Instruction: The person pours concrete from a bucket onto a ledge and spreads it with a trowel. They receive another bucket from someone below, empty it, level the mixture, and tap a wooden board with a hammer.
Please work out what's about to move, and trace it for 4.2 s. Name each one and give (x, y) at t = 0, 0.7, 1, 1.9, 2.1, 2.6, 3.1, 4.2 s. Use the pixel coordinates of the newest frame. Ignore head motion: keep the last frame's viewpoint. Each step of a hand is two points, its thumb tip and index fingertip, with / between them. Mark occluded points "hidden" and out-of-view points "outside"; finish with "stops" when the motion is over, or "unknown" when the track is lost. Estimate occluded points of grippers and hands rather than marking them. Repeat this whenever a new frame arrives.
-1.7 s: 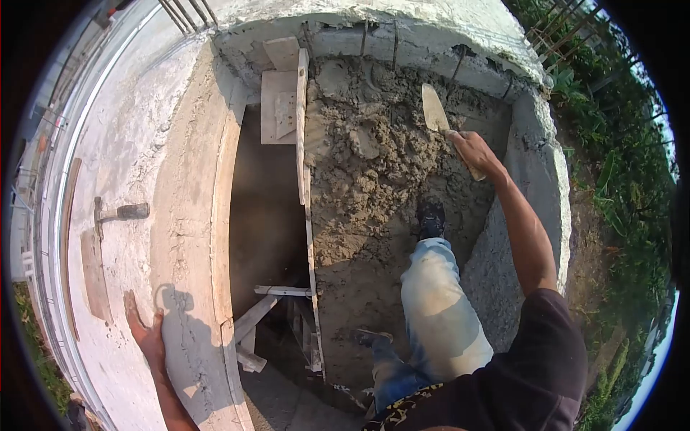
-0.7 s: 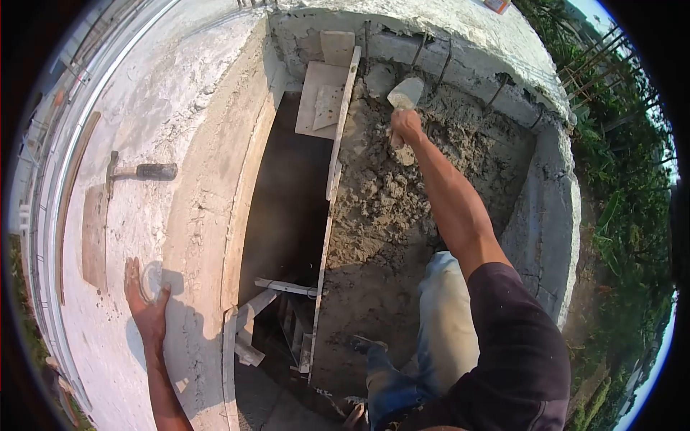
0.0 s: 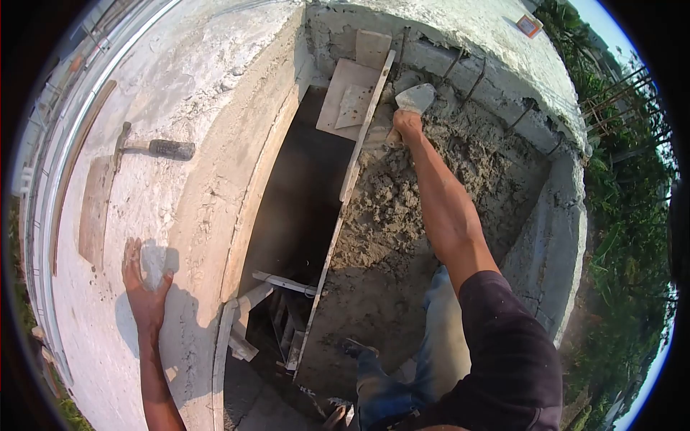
metal trowel with wooden handle: (411, 107) (396, 115) (397, 182) (446, 182) (450, 166) (488, 179) (414, 232) (523, 221)
right hand: (395, 124)/(398, 121) (397, 140)/(399, 139) (405, 192)/(418, 201) (454, 195)/(464, 197) (458, 173)/(465, 188) (499, 189)/(505, 193) (434, 241)/(439, 250) (531, 225)/(532, 235)

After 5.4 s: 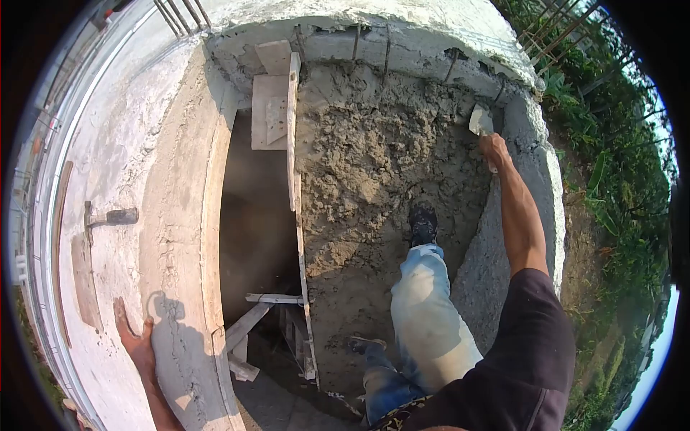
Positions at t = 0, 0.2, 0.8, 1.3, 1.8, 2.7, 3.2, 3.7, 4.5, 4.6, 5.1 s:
metal trowel with wooden handle: (482, 129) (450, 119) (486, 129) (383, 121) (404, 109) (366, 94) (338, 89) (336, 101) (384, 101) (373, 91) (370, 92)
right hand: (479, 136)/(483, 143) (455, 127)/(463, 137) (483, 134)/(488, 141) (389, 133)/(395, 138) (405, 123)/(411, 122) (369, 110)/(379, 116) (335, 102)/(340, 106) (338, 109)/(355, 109) (386, 108)/(398, 114) (371, 101)/(381, 106) (370, 102)/(385, 107)

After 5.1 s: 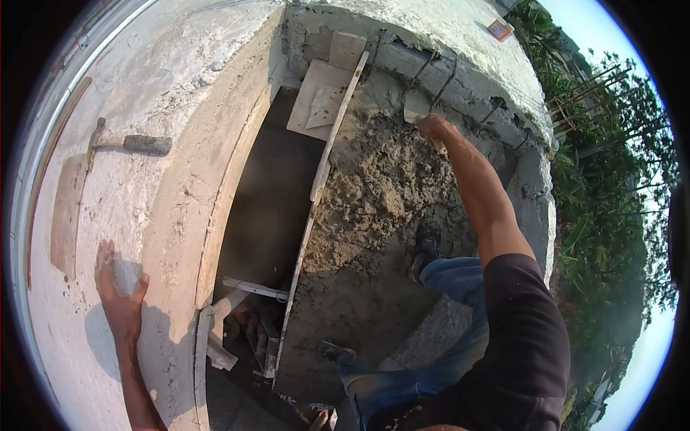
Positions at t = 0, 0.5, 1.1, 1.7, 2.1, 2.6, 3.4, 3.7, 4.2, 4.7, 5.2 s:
metal trowel with wooden handle: (419, 112) (467, 145) (380, 221) (421, 179) (520, 162) (498, 163) (488, 194) (308, 186) (195, 197) (126, 209) (88, 219)
left hand: (139, 280)/(110, 244) (141, 280)/(113, 246) (138, 276)/(111, 245) (138, 277)/(112, 245) (136, 278)/(111, 244) (140, 280)/(113, 245) (140, 278)/(110, 247) (122, 293)/(94, 274) unknown
right hand: (418, 121)/(428, 129) (460, 158)/(465, 165) (379, 232)/(384, 237) (426, 180)/(425, 195) (517, 169)/(513, 180) (486, 171)/(489, 171) (488, 203)/(492, 205) (351, 207)/(357, 187) unknown

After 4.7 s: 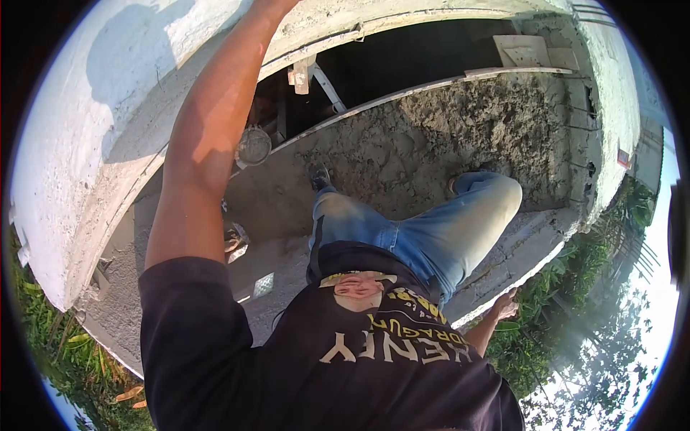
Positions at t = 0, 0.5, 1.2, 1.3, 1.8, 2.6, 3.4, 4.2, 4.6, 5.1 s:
green plastic bucket: (252, 147) (252, 147) (252, 147) (252, 147) (252, 147) (252, 147) (242, 163) (385, 160) (516, 138) (539, 181)
left hand: outside outside outside outside (375, 52)/(374, 30) (252, 164)/(251, 176) (226, 160)/(230, 162) (503, 166)/(491, 179) (559, 152)/(546, 133) (550, 168)/(540, 163)
right hand: (506, 294)/(503, 311) (477, 305)/(473, 314) (479, 307)/(472, 315) (479, 307)/(473, 316) (496, 300)/(493, 312) (496, 290)/(497, 306) (514, 282)/(521, 293) (442, 165)/(422, 155) (564, 178)/(549, 164) (576, 185)/(574, 199)

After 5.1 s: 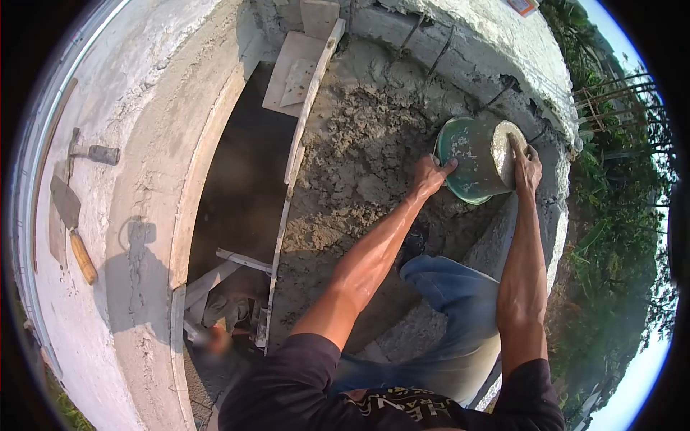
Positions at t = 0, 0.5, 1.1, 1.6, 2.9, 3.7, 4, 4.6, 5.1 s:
metal trowel with wooden handle: (70, 219) (70, 219) (70, 219) (70, 219) (493, 191) (512, 172) (516, 176) (489, 203) (516, 172)
green plastic bucket: (480, 159) (389, 169) (280, 330) (237, 328) hidden hidden hidden hidden hidden
left hand: (459, 164)/(444, 172) (337, 264)/(319, 277) (269, 361)/(265, 351) (232, 354)/(220, 350) (113, 298)/(89, 282) (110, 294)/(87, 278) stops
right hand: (513, 137)/(531, 146) (436, 135)/(428, 141) (372, 214)/(387, 193) (100, 256)/(114, 211) (487, 204)/(492, 209) (511, 177)/(502, 186) (520, 178)/(511, 188) (484, 210)/(491, 214) (513, 176)/(510, 187)

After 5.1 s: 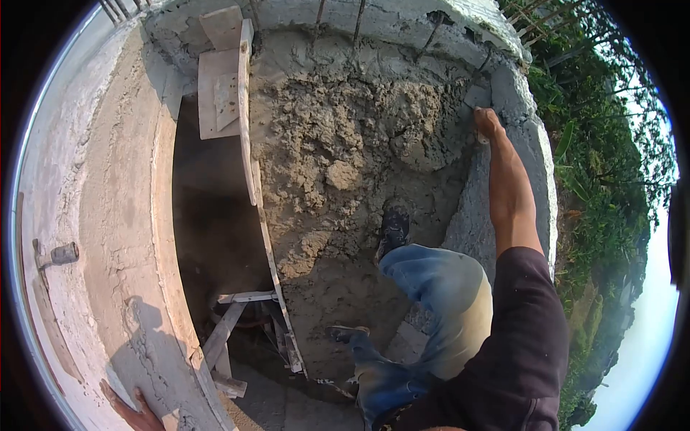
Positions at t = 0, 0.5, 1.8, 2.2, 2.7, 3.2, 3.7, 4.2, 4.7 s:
metal trowel with wooden handle: (478, 105) (460, 169) (339, 130) (373, 131) (318, 118) (318, 111) (452, 110) (287, 93) (393, 71)
right hand: (476, 109)/(476, 121) (457, 174)/(454, 189) (351, 152)/(361, 152) (401, 140)/(404, 131) (334, 131)/(346, 148) (349, 112)/(353, 100) (448, 117)/(453, 126) (296, 111)/(305, 112) (400, 80)/(412, 95)

